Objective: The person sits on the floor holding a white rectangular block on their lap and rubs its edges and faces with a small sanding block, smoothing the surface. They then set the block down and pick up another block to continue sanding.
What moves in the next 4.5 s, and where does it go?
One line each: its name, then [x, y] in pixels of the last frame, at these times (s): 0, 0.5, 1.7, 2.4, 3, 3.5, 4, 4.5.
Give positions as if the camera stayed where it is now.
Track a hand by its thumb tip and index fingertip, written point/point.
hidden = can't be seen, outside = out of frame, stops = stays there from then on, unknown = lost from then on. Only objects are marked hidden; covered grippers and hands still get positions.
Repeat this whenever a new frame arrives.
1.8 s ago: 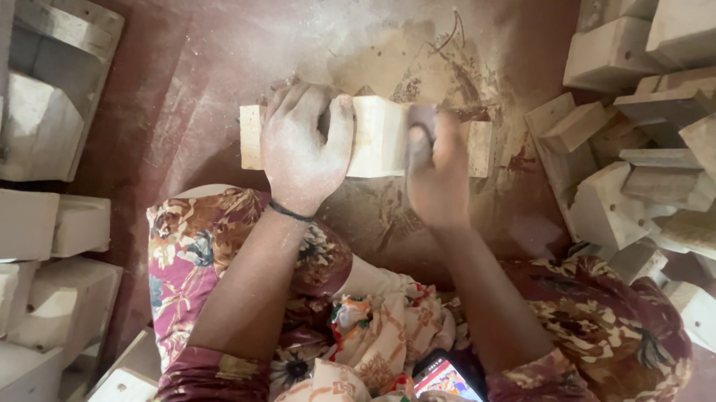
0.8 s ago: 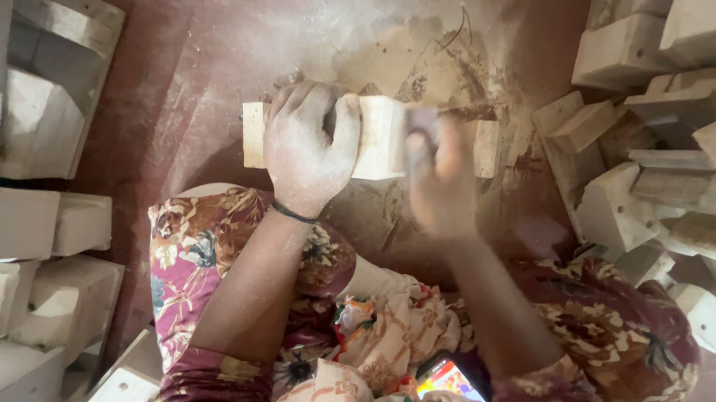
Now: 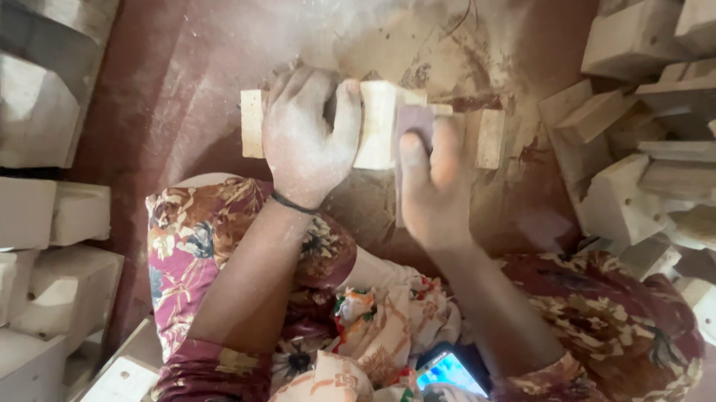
purple-grey sanding block: [414, 162] [433, 143] [433, 146] [418, 161] [432, 143] [424, 152] [426, 152] [433, 146]
right hand: [417, 131]/[424, 123] [426, 123]/[431, 120] [429, 124]/[436, 120] [421, 129]/[427, 108] [431, 122]/[436, 116] [421, 126]/[423, 119] [421, 131]/[424, 118] [430, 130]/[434, 118]

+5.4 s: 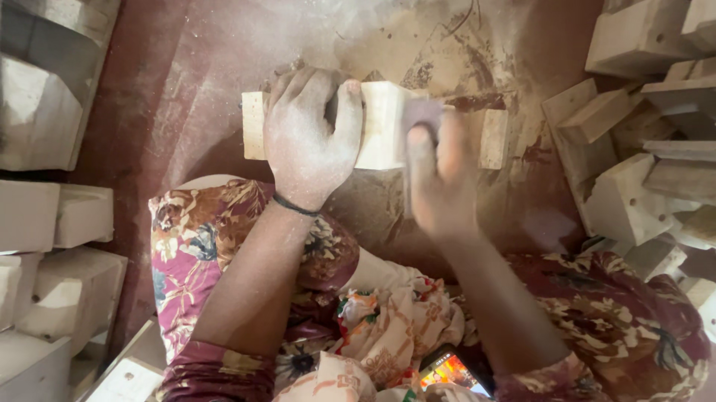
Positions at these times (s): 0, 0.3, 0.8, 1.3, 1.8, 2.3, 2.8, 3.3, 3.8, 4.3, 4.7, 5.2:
purple-grey sanding block: [421, 156] [421, 158] [429, 146] [429, 146] [420, 162] [439, 138] [432, 148] [423, 159] [441, 135] [424, 154] [428, 147] [430, 149]
right hand: [421, 130]/[420, 124] [420, 132]/[417, 120] [428, 130]/[428, 122] [428, 129]/[426, 112] [418, 126]/[423, 106] [431, 115]/[434, 107] [426, 125]/[422, 122] [425, 125]/[426, 112] [437, 116]/[433, 109] [424, 127]/[428, 115] [424, 125]/[424, 121] [428, 126]/[429, 107]

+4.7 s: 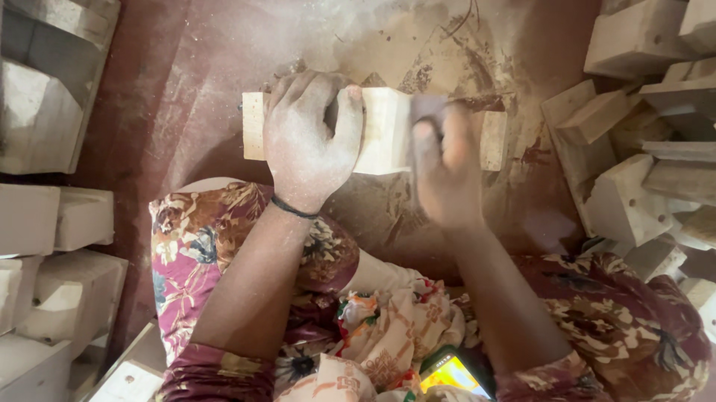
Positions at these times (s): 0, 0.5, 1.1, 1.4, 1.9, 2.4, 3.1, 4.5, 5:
purple-grey sanding block: [427, 148] [430, 151] [428, 155] [434, 144] [424, 151] [427, 150] [419, 161] [424, 147] [440, 137]
right hand: [423, 127]/[424, 123] [428, 128]/[429, 109] [428, 127]/[427, 113] [429, 123]/[433, 118] [422, 130]/[427, 117] [423, 128]/[429, 112] [421, 133]/[426, 121] [422, 121]/[424, 102] [438, 113]/[442, 112]

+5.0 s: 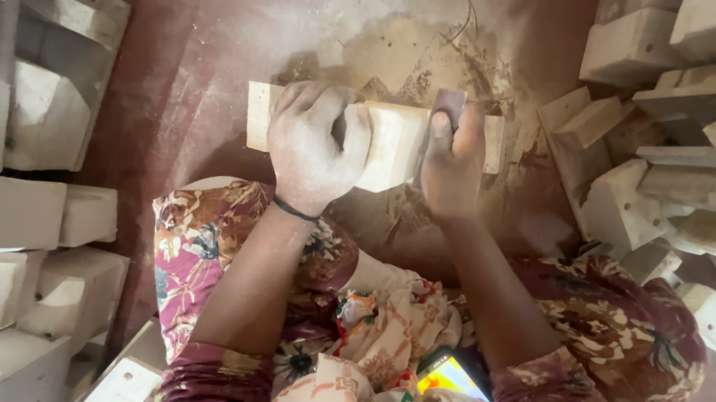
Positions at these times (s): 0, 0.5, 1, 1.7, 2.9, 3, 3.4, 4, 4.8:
purple-grey sanding block: [439, 141] [427, 158] [439, 148] [428, 159] [435, 150] [419, 166] [418, 167] [430, 153] [435, 150]
right hand: [437, 117]/[441, 116] [431, 126]/[433, 110] [432, 126]/[439, 128] [430, 130]/[437, 107] [429, 130]/[435, 125] [419, 133]/[425, 118] [418, 141]/[422, 127] [430, 130]/[432, 112] [434, 127]/[434, 119]

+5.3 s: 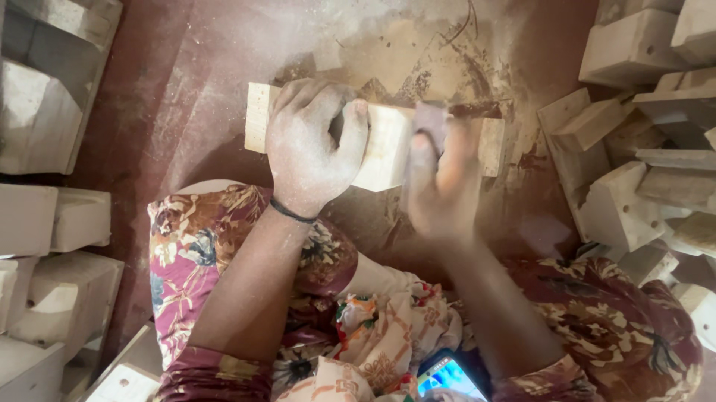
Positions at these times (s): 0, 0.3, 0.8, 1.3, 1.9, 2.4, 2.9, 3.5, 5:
purple-grey sanding block: [424, 157] [425, 160] [438, 143] [419, 169] [427, 152] [427, 150] [426, 154] [428, 153] [431, 147]
right hand: [428, 122]/[436, 95] [431, 130]/[433, 106] [435, 125]/[439, 118] [420, 140]/[419, 126] [427, 130]/[430, 117] [424, 128]/[427, 118] [424, 132]/[432, 120] [426, 140]/[423, 132] [427, 129]/[433, 121]

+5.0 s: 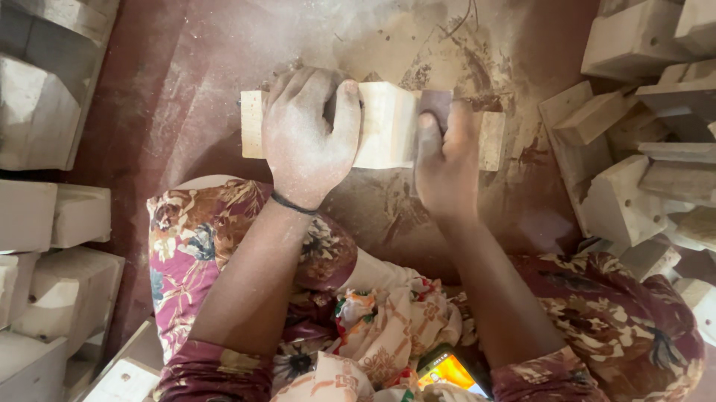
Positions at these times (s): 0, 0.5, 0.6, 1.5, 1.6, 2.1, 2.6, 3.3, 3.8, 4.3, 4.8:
purple-grey sanding block: [431, 142] [415, 159] [429, 141] [422, 155] [429, 147] [419, 162] [412, 174] [426, 148] [432, 139] [419, 156] [431, 143]
right hand: [427, 124]/[433, 115] [414, 129]/[420, 104] [426, 121]/[429, 106] [421, 130]/[427, 122] [423, 129]/[429, 120] [413, 136]/[417, 127] [403, 151]/[405, 156] [422, 124]/[427, 109] [428, 119]/[430, 101] [413, 128]/[416, 113] [429, 128]/[427, 123]

